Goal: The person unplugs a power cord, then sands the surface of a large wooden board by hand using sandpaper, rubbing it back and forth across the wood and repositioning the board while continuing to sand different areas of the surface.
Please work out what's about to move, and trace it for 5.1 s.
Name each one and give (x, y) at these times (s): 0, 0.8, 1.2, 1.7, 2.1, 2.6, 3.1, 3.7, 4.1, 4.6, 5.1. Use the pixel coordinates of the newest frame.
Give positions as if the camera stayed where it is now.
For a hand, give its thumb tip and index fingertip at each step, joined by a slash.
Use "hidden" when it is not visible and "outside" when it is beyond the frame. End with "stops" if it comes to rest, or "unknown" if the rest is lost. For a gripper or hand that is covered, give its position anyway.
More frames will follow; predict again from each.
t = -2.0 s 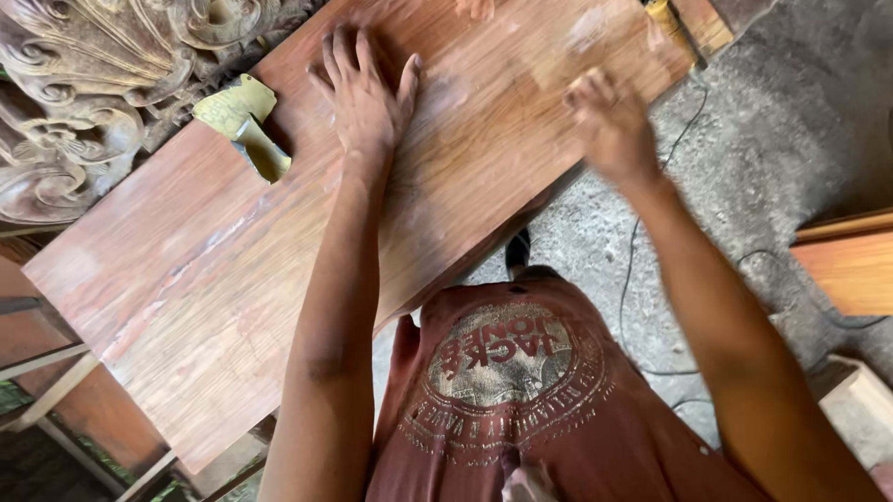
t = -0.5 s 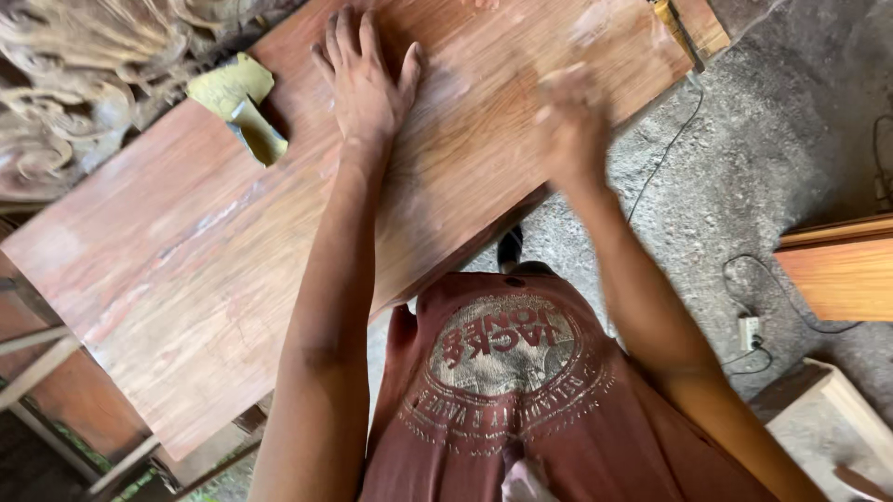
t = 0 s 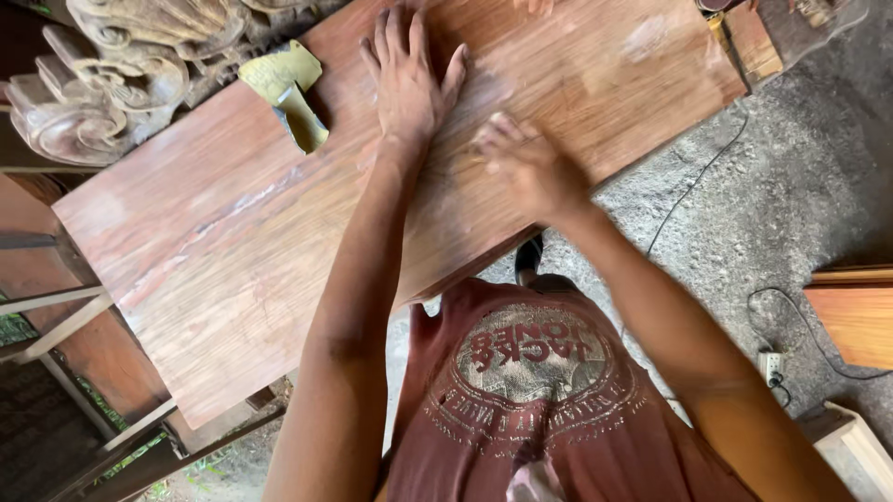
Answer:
small folded maroon sandpaper with tan backing: (495, 131) (494, 125) (565, 78) (515, 126) (520, 164) (272, 260) (242, 309) (354, 183) (375, 165) (399, 147) (313, 221)
left hand: (465, 51)/(417, 5) (461, 48)/(411, 13) (454, 43)/(408, 3) (456, 47)/(418, 3) (474, 158)/(521, 130) (322, 227)/(291, 211) (306, 248)/(281, 229) (386, 193)/(365, 172) (386, 182)/(368, 163) (391, 189)/(387, 148) (347, 201)/(333, 176)
right hand: (513, 150)/(502, 139) (528, 118)/(519, 116) (559, 97)/(571, 73) (540, 130)/(542, 134) (544, 144)/(541, 138) (405, 67)/(401, 22) (388, 60)/(388, 4) (396, 60)/outside (400, 57)/(398, 0) (406, 53)/(404, 5) (403, 51)/outside

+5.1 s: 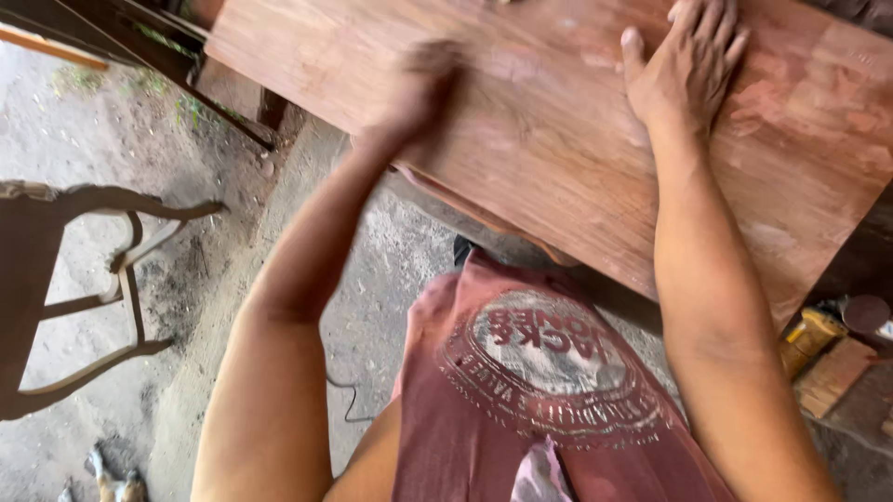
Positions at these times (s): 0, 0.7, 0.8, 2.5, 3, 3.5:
small folded maroon sandpaper with tan backing: (437, 60) (547, 95) (448, 56) (394, 32) (473, 50) (544, 88)
left hand: (471, 79)/(487, 53) (520, 114)/(550, 81) (484, 83)/(504, 56) (446, 85)/(455, 50) (500, 89)/(466, 23) (517, 102)/(532, 64)

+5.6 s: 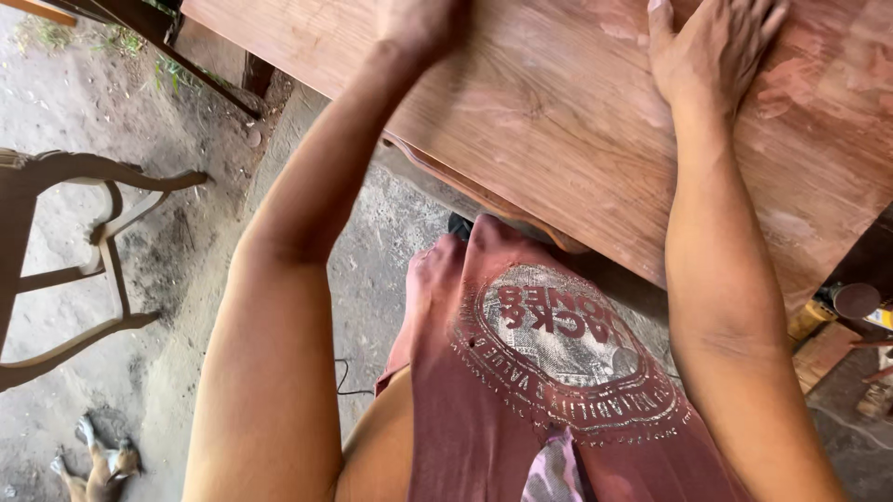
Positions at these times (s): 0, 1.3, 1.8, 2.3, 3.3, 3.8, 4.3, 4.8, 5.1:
small folded maroon sandpaper with tan backing: hidden (447, 15) (542, 83) (370, 112) (590, 161) (622, 62) (719, 79) (700, 69) (763, 131)
left hand: (510, 48)/(507, 41) (501, 75)/(501, 63) (536, 120)/(555, 94) (376, 111)/(366, 100) (522, 68)/outside outside outside outside outside
right hand: outside (649, 3)/outside (653, 4)/outside (670, 11)/outside (586, 167)/(594, 151) (589, 62)/(598, 39) (658, 71)/(663, 50) (649, 61)/(641, 49) (717, 129)/(714, 109)

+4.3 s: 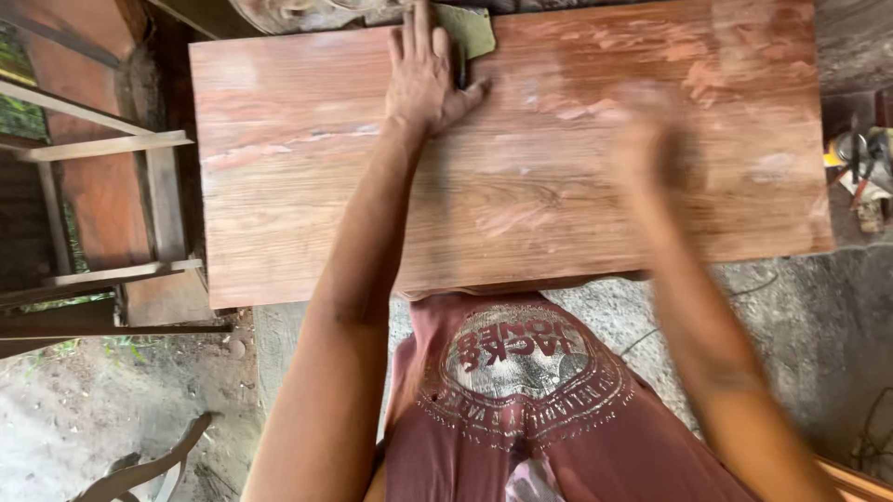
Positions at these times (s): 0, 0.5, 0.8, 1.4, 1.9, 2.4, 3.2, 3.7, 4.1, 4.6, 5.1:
small folded maroon sandpaper with tan backing: (642, 100) (627, 103) (693, 114) (787, 128) (774, 122) (772, 111) (542, 123) (623, 98) (544, 83) (354, 43) (539, 59)
curled yellow-green sandpaper sheet: (465, 35) (473, 44) (468, 39) (471, 56) (471, 56) (468, 57) (469, 54) (468, 59) (386, 65) (314, 66) (369, 63)
left hand: (485, 79)/(435, 29) (481, 69)/(458, 1) (469, 60)/(457, 24) (483, 74)/(465, 31) (485, 72)/(461, 32) (482, 71)/(458, 32) (480, 69)/(456, 31) (491, 73)/(449, 30) (409, 58)/(372, 39) (333, 45)/(312, 58) (379, 50)/(340, 43)
right hand: (592, 117)/(588, 103) (585, 115)/(574, 112) (659, 128)/(648, 119) (699, 122)/(696, 101) (638, 124)/(626, 97) (671, 120)/(664, 85) (553, 142)/(534, 122) (581, 115)/(569, 108) (521, 101)/(516, 95) (335, 43)/(325, 29) (511, 63)/(504, 64)

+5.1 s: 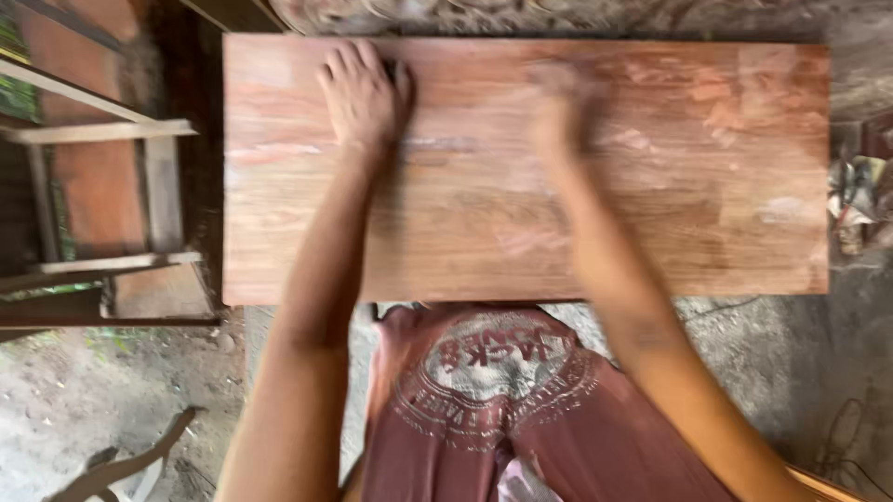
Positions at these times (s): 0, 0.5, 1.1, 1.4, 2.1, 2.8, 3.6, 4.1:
small folded maroon sandpaper with tan backing: (558, 79) (678, 156) (526, 150) (766, 186) (533, 134) (736, 165) (761, 162) (683, 169)
curled yellow-green sandpaper sheet: (389, 71) (446, 87) (509, 85) (507, 82) stops
left hand: (400, 59)/(361, 49) (464, 81)/(429, 56) (530, 81)/(494, 56) (518, 80)/(488, 60) (523, 81)/(490, 53) (526, 75)/(487, 54) stops
right hand: (530, 81)/(523, 81) (644, 144)/(630, 141) (566, 166)/(550, 159) (711, 171)/(703, 156) (563, 150)/(550, 139) (666, 157)/(665, 138) (627, 151)/(618, 138) (660, 170)/(655, 161)

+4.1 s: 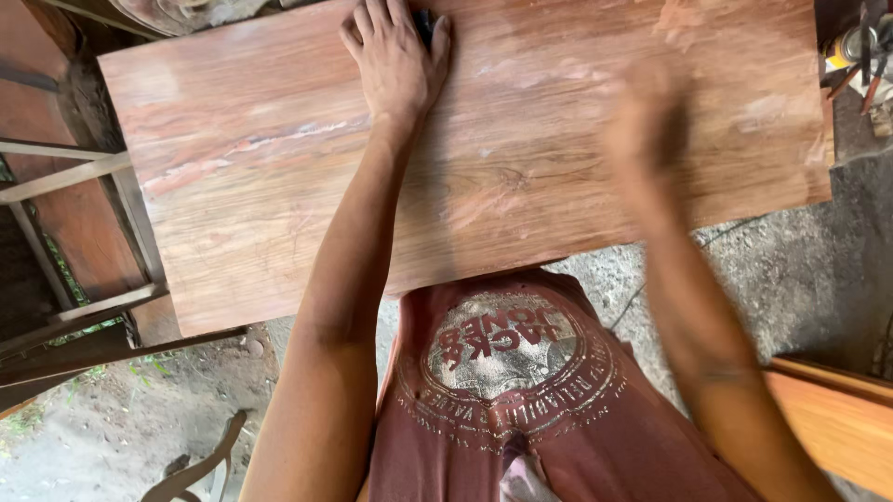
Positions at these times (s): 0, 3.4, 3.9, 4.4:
small folded maroon sandpaper with tan backing: (649, 81) (518, 229) (515, 170) (542, 187)
left hand: (446, 19)/outside (516, 243)/(518, 213) (508, 207)/(501, 167) (513, 211)/(511, 179)
right hand: (623, 87)/(615, 79) (528, 224)/(532, 204) (466, 72)/(452, 10) (457, 80)/(443, 23)

